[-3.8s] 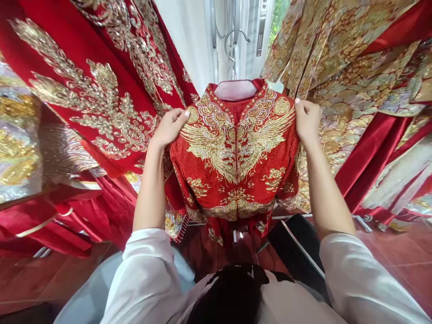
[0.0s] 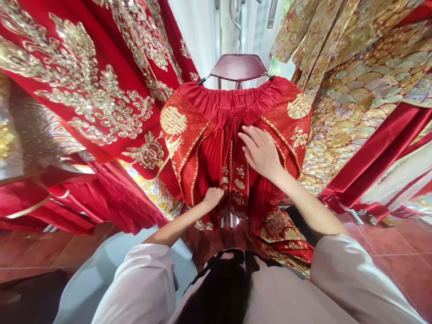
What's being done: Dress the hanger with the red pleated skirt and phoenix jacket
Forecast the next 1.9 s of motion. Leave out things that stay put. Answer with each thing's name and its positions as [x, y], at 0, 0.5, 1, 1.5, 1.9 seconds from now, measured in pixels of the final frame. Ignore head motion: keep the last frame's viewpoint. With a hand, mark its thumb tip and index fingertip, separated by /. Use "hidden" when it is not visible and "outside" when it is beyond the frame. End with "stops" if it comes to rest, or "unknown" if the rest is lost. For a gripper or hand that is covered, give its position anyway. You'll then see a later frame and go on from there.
red pleated skirt: [233, 153] [237, 158] [239, 159] [240, 160] [239, 156]
left hand: [218, 194]/[220, 197] [237, 139]/[241, 122] [226, 150]/[236, 145] [230, 155]/[233, 157] [228, 156]/[233, 157]
right hand: [246, 148]/[238, 135] [253, 138]/[247, 113] [254, 199]/[232, 187] [234, 161]/[231, 161] [232, 158]/[233, 165]

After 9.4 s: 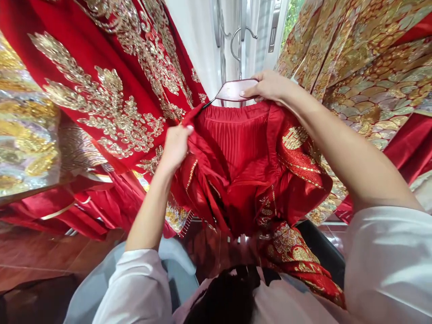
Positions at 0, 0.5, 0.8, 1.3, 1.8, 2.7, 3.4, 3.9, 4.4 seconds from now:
red pleated skirt: [246, 176] [244, 173] [243, 174] [233, 166] [237, 171] [239, 166] [239, 167] [242, 161] [237, 170]
left hand: [191, 128]/[187, 139] [246, 119]/[232, 131] [193, 126]/[192, 128] [154, 106]/[146, 127] [210, 102]/[202, 112] [216, 103]/[206, 118] [206, 96]/[195, 110] [201, 90]/[199, 113] [213, 118]/[210, 99]
right hand: [242, 98]/[246, 98] [239, 99]/[241, 97] [237, 99]/[241, 97] [235, 97]/[241, 98] [245, 93]/[249, 95] [281, 96]/[287, 107] unknown

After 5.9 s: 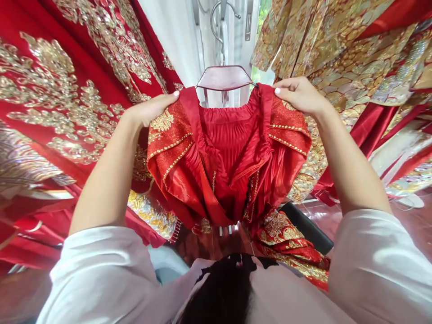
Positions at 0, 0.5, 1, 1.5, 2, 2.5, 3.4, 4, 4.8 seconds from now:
red pleated skirt: [228, 162] [231, 160] [232, 161] [231, 162] [227, 161] [230, 163] [232, 157] [236, 159] [235, 153]
left hand: [182, 93]/[187, 109] [189, 85]/[193, 74] [196, 120]/[188, 100] [187, 116]/[188, 106] [172, 116]/[174, 129] [192, 145]/[180, 139] [228, 183]/[231, 184] [230, 194]/[233, 197] [231, 195]/[231, 195]
right hand: [274, 91]/[270, 98] [268, 81]/[262, 85] [273, 94]/[275, 102] [224, 145]/[227, 131] [228, 131]/[232, 138] [251, 161]/[259, 163] [241, 168]/[247, 177] [227, 190]/[234, 197] [236, 153]/[237, 160]

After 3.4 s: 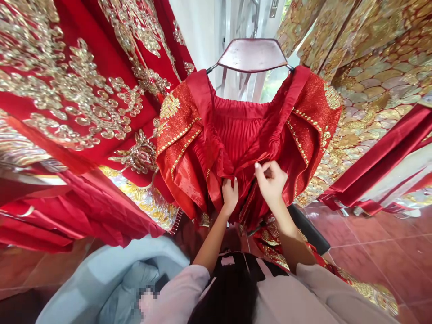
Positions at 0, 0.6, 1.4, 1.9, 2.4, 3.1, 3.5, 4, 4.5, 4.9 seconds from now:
red pleated skirt: [243, 153] [246, 155] [247, 148] [248, 150] [251, 154] [251, 157] [247, 157] [248, 157] [250, 162] [254, 160]
left hand: [234, 179]/[237, 180] [235, 191]/[238, 194] [237, 192]/[236, 192] [230, 196]/[227, 197] [240, 147]/[235, 154] [234, 177]/[235, 173] [244, 162]/[238, 165] [220, 169]/[206, 168] [235, 176]/[234, 162] [221, 149]/[218, 160]
right hand: [255, 166]/[260, 176] [234, 188]/[241, 195] [253, 150]/[254, 158] [255, 156]/[250, 160] [253, 165]/[251, 178] [245, 174]/[242, 177] [249, 175]/[250, 181] [251, 177]/[251, 182] [253, 179]/[252, 180] [288, 151]/[276, 143]

